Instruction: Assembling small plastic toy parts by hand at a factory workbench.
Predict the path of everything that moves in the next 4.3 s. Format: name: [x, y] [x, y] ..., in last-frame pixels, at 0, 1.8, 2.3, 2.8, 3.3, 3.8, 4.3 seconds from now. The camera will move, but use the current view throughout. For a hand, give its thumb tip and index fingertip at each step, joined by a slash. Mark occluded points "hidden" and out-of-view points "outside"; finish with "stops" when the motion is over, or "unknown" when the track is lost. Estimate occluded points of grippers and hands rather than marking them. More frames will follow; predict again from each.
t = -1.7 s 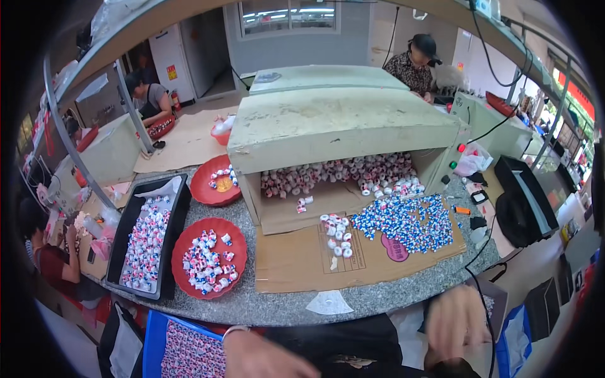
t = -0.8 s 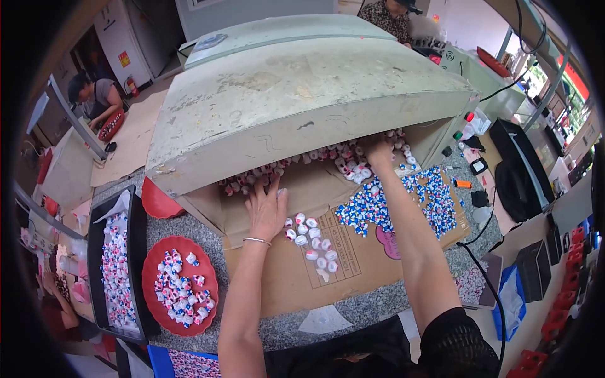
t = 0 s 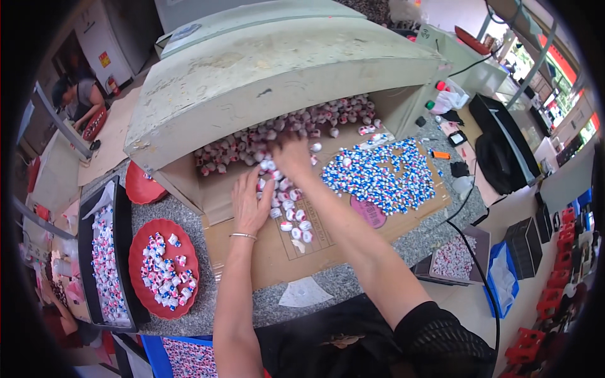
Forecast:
bunch of white and pink toy heads: [282, 175] [275, 191] stops
pile of blue toy bodies: [380, 176] [352, 191] stops
white and pink toy head: hidden hidden [308, 235] [296, 238] [287, 293] [275, 304] [287, 297]
small blue toy body: hidden hidden hidden [336, 240] [338, 241] [303, 287] [306, 289]
left hand: [271, 184]/[259, 168] [299, 230]/[296, 223] [296, 253]/[291, 245] [296, 244]/[298, 231] [288, 300]/[287, 281] [277, 308]/[276, 294] [291, 303]/[283, 290]
right hand: [271, 147]/[274, 142] [365, 212]/[360, 203] [396, 253]/[394, 248] [345, 244]/[338, 240] [341, 242]/[339, 238] [320, 292]/[314, 290] [315, 289]/[310, 286]

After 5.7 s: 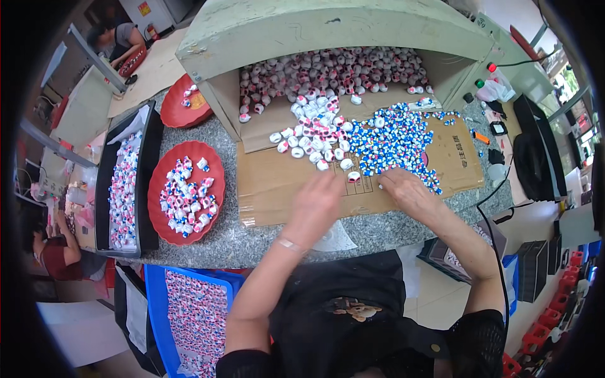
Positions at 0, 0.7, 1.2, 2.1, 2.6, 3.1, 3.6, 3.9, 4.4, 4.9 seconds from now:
white and pink toy head: [354, 177] [291, 243] [296, 240] [327, 254] [198, 205] hidden hidden hidden hidden hidden
small blue toy body: [381, 185] [373, 198] [331, 232] [336, 253] [203, 199] hidden hidden hidden hidden hidden
white and pink toy head: hidden [325, 165] [325, 165] [325, 165] [325, 165] [321, 161] [291, 223] [296, 238] [302, 240] [328, 251]
small blue toy body: hidden hidden hidden hidden [367, 172] [374, 189] [369, 198] [353, 218] [330, 233] [336, 246]
left hand: [334, 189]/[336, 182] [295, 251]/[293, 233] [301, 249]/[296, 232] [328, 258]/[338, 246] [207, 212]/[201, 199] [334, 171]/[328, 163] [289, 230]/[292, 212] [293, 241]/[296, 224] [307, 249]/[302, 232] [329, 257]/[334, 241]
right hand: [391, 190]/[381, 181] [374, 202]/[370, 195] [343, 239]/[339, 234] [339, 256]/[333, 251] [368, 176]/[372, 173] [378, 194]/[376, 189] [374, 201]/[374, 195] [360, 220]/[358, 214] [341, 237]/[338, 234] [340, 249]/[333, 243]

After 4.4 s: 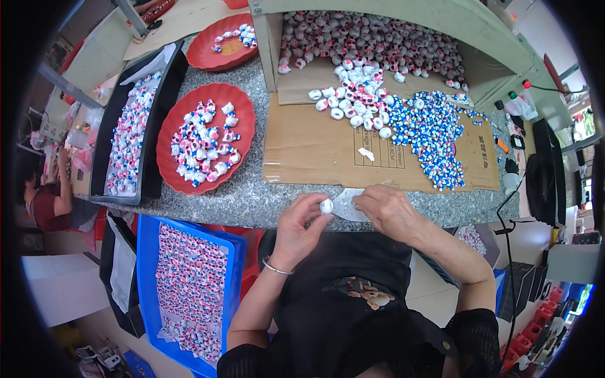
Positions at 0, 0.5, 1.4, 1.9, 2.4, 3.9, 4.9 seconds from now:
white and pink toy head: [326, 206] [356, 221] hidden hidden hidden hidden hidden
small blue toy body: [355, 203] [364, 216] hidden hidden hidden hidden hidden
white and pink toy head: hidden hidden hidden [329, 150] [335, 199] [355, 221] hidden
small blue toy body: hidden hidden hidden [399, 160] [397, 170] [362, 220] hidden
left hand: [329, 217]/[327, 197] [353, 228]/[361, 211] [305, 133]/[305, 121] [333, 149]/[333, 140] [337, 209]/[339, 189] [354, 224]/[365, 213] [378, 140]/[383, 134]
right hand: [366, 210]/[364, 206] [368, 220]/[362, 213] [400, 161]/[395, 151] [407, 174]/[398, 162] [404, 176]/[405, 175] [366, 223]/[362, 217] [406, 178]/[399, 167]

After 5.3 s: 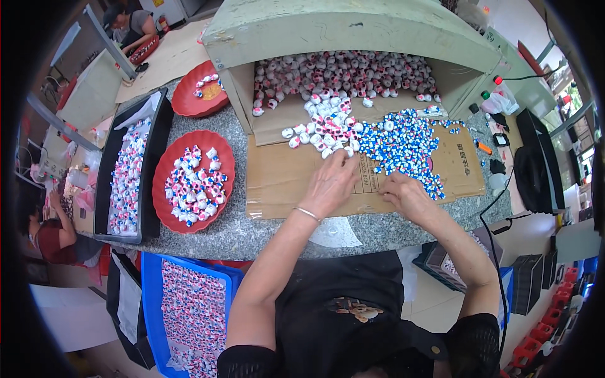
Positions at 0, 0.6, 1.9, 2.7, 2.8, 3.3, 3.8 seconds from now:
white and pink toy head: [348, 159] [292, 228] [329, 241] hidden hidden hidden hidden
small blue toy body: [381, 193] [349, 225] [337, 240] hidden hidden hidden hidden
white and pink toy head: hidden hidden hidden hidden [312, 149] [290, 215] [300, 234]
small blue toy body: hidden hidden hidden hidden hidden [384, 201] [334, 229]
left hand: [349, 175]/[354, 161] [297, 234]/[298, 217] [327, 244]/[336, 231] [331, 157]/[324, 146] [321, 156]/[318, 144] [293, 223]/[290, 205] [303, 243]/[298, 226]
right hand: [386, 198]/[382, 192] [358, 230]/[355, 224] [342, 242]/[336, 235] [381, 207]/[379, 203] [375, 205]/[375, 204] [385, 207]/[384, 203] [347, 236]/[339, 231]

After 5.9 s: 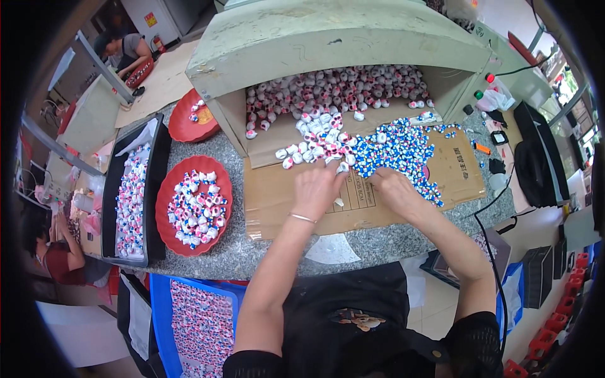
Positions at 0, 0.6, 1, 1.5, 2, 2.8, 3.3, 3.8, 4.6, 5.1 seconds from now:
white and pink toy head: [341, 167] [314, 229] [297, 245] [307, 246] [327, 258] [322, 240] [205, 154] [192, 120] hidden hidden
small blue toy body: [371, 178] [378, 211] [334, 244] [334, 244] [334, 256] [331, 237] [210, 147] [194, 115] hidden hidden
white and pink toy head: hidden hidden hidden hidden hidden hidden hidden [289, 164] [290, 163] [304, 241]
left hand: [336, 177]/[330, 168] [311, 234]/[315, 220] [300, 252]/[300, 235] [310, 255]/[307, 241] [327, 263]/[334, 247] [317, 244]/[322, 231] [204, 154]/[205, 145] [193, 121]/[189, 116] [295, 169]/[289, 156] [304, 248]/[302, 229]
right hand: [380, 187]/[376, 185] [382, 216]/[382, 211] [349, 253]/[344, 248] [343, 250]/[337, 245] [338, 258]/[332, 251] [341, 243]/[336, 233] [381, 194]/[380, 189] [367, 177]/[364, 170] [367, 183]/[366, 174] [382, 216]/[379, 213]

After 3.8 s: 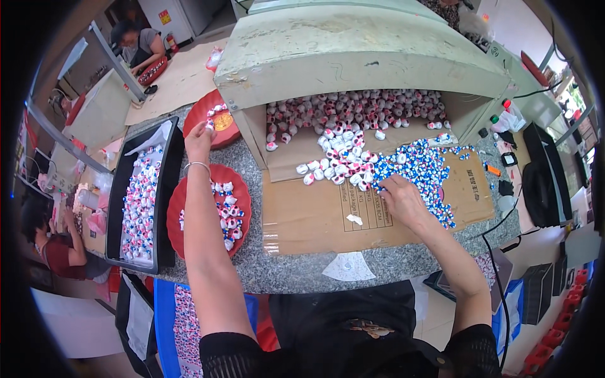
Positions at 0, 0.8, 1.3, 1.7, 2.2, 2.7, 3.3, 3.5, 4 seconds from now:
white and pink toy head: [308, 179] [310, 178] [321, 258] [321, 259] [325, 256] [319, 262] [323, 265] [336, 267] [342, 276]
small blue toy body: hidden hidden hidden hidden [390, 213] [379, 245] [351, 263] [351, 262] [349, 276]
left hand: [210, 127]/[205, 121] [315, 184]/[309, 172] [321, 265]/[320, 246] [319, 267]/[321, 249] [324, 264]/[325, 247] [318, 270]/[318, 253] [326, 273]/[321, 259] [336, 274]/[334, 261] [341, 279]/[350, 268]
right hand: [384, 196]/[382, 189] [384, 202]/[384, 193] [396, 235]/[394, 232] [407, 218]/[401, 212] [401, 223]/[395, 216] [384, 248]/[382, 243] [357, 266]/[354, 262] [356, 265]/[351, 261] [352, 278]/[348, 271]

